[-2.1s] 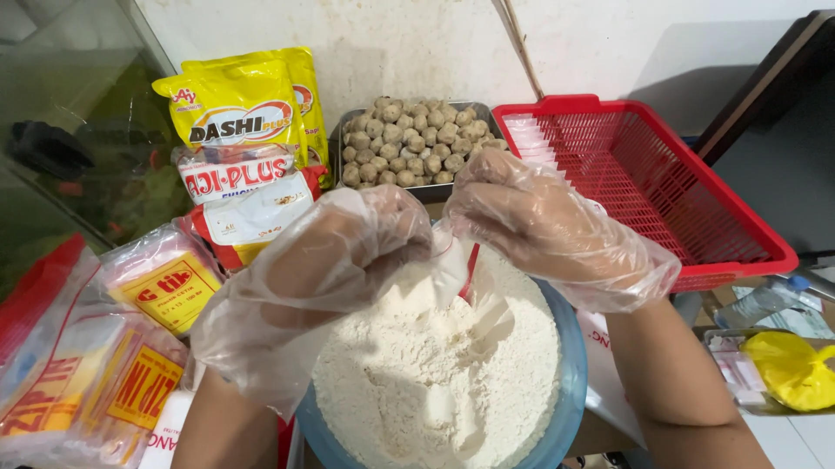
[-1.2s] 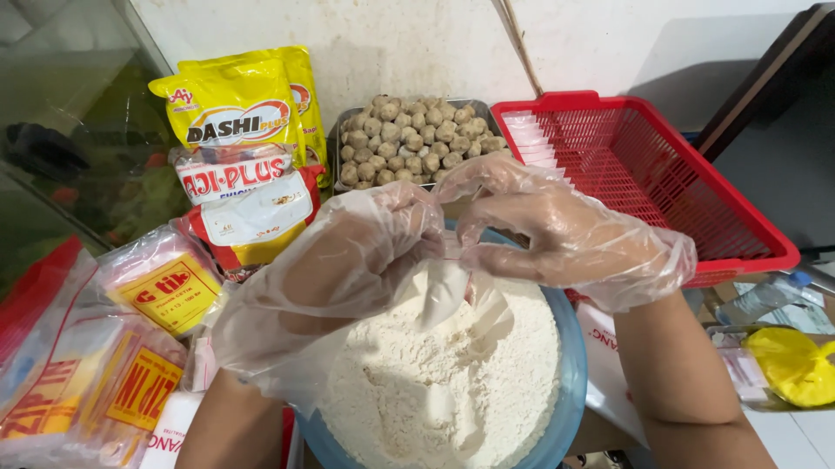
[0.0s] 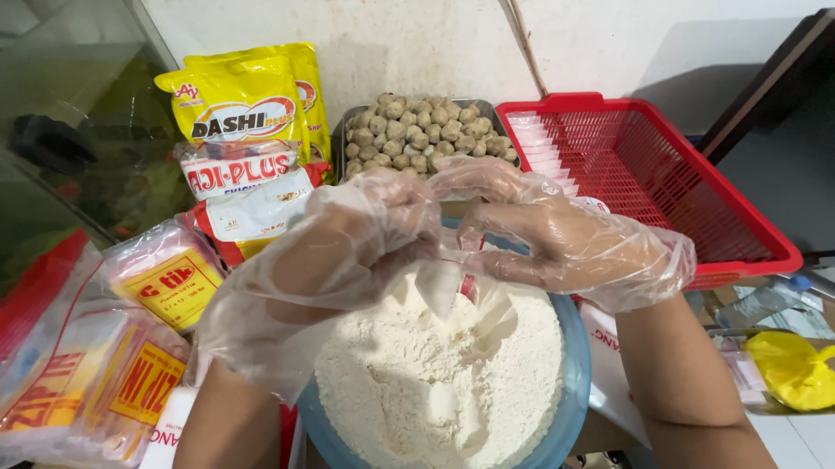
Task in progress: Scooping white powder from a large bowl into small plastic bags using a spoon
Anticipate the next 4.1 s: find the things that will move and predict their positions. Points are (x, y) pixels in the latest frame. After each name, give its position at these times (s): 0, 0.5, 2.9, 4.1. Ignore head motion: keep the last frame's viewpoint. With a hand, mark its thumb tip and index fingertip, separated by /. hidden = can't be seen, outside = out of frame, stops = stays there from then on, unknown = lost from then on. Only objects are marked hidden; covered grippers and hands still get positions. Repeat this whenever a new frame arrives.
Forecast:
left hand: (430, 245)/(432, 247) (433, 260)/(417, 268) (445, 251)/(378, 282) (443, 247)/(433, 249)
right hand: (468, 266)/(466, 260) (464, 254)/(450, 242) (470, 247)/(461, 245) (471, 257)/(462, 244)

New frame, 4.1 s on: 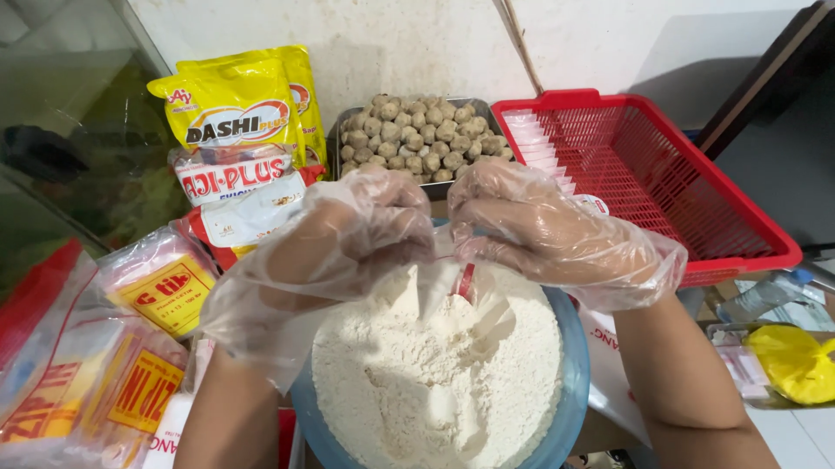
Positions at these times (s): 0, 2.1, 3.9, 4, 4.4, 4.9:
small zip bag of white powder: (438, 274) (437, 273) (437, 251) (432, 244) (421, 225) (440, 235)
left hand: (437, 248)/(428, 250) (414, 254)/(415, 246) (413, 212)/(424, 208) (393, 192)/(400, 190) (407, 191)/(390, 210) (440, 212)/(409, 226)
right hand: (464, 258)/(456, 245) (460, 250)/(457, 231) (455, 208)/(479, 182) (453, 205)/(466, 173) (430, 268)/(407, 220) (437, 286)/(416, 250)

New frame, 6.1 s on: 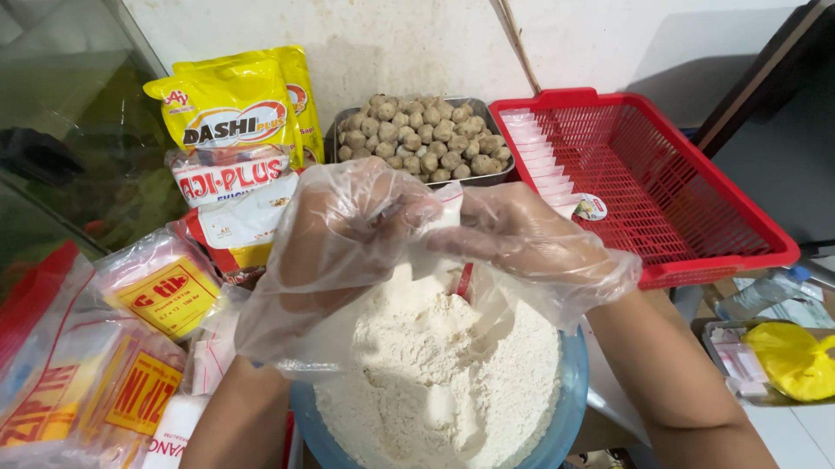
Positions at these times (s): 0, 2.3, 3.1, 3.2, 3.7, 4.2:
small zip bag of white powder: (437, 231) (600, 169) (568, 230) stops
left hand: (328, 181)/(354, 174) (412, 244)/(403, 254) (420, 276)/(423, 243) (419, 278)/(423, 243) (420, 283)/(425, 251) (418, 287)/(423, 248)
right hand: (435, 232)/(456, 248) (625, 144)/(621, 159) (577, 220)/(581, 231) (577, 221)/(580, 232) (585, 221)/(579, 224) (584, 206)/(578, 206)

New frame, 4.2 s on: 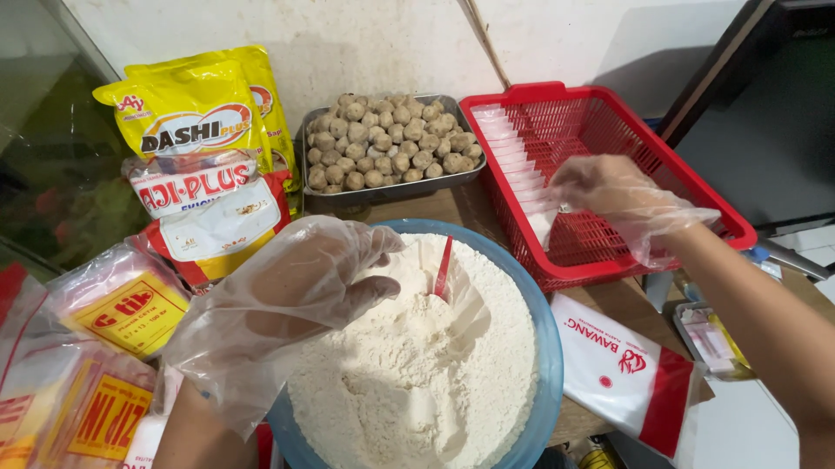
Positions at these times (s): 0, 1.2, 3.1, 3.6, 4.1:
empty clear zip bag with red stripe: hidden hidden (191, 323) (363, 241) (401, 230)
left hand: (392, 286)/(397, 246) (360, 252)/(375, 243) (111, 377)/(124, 299) (236, 219)/(290, 197) (358, 211)/(329, 268)
right hand: (555, 196)/(550, 196) (556, 215)/(530, 217) (521, 332)/(496, 308) (454, 242)/(434, 213) (428, 208)/(419, 196)

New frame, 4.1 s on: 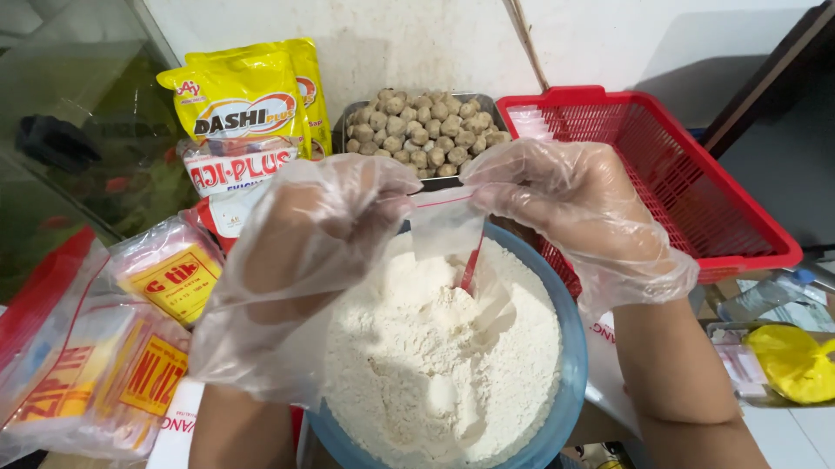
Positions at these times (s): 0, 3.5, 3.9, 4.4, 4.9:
empty clear zip bag with red stripe: (445, 221) (421, 217) (417, 220) (424, 208) (444, 218)
left hand: (404, 200)/(371, 254) (394, 209)/(394, 167) (431, 206)/(402, 204) (391, 192)/(394, 148) (433, 201)/(427, 171)

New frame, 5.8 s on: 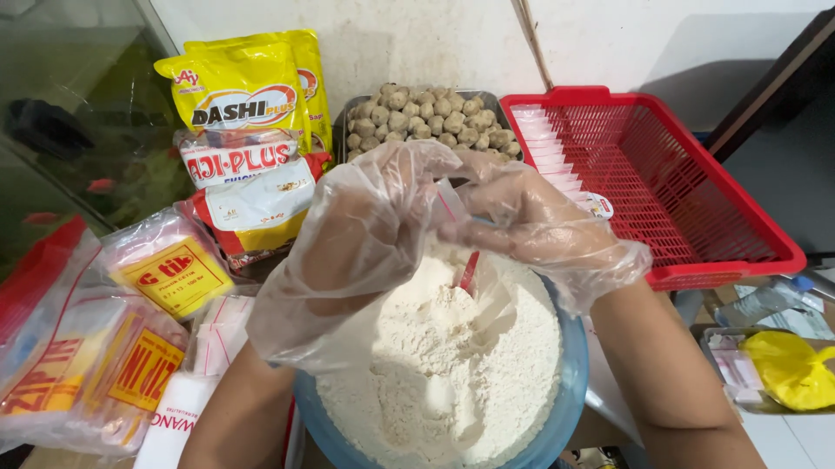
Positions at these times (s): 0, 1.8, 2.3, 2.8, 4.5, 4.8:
left hand: (423, 202)/(412, 157) (378, 193)/(459, 195) (417, 213)/(446, 178) (415, 211)/(438, 181) (436, 197)/(435, 166) (431, 198)/(434, 179)
right hand: (464, 228)/(429, 224) (477, 197)/(428, 200) (457, 214)/(450, 240) (505, 223)/(428, 173) (440, 208)/(436, 223) (439, 235)/(443, 216)

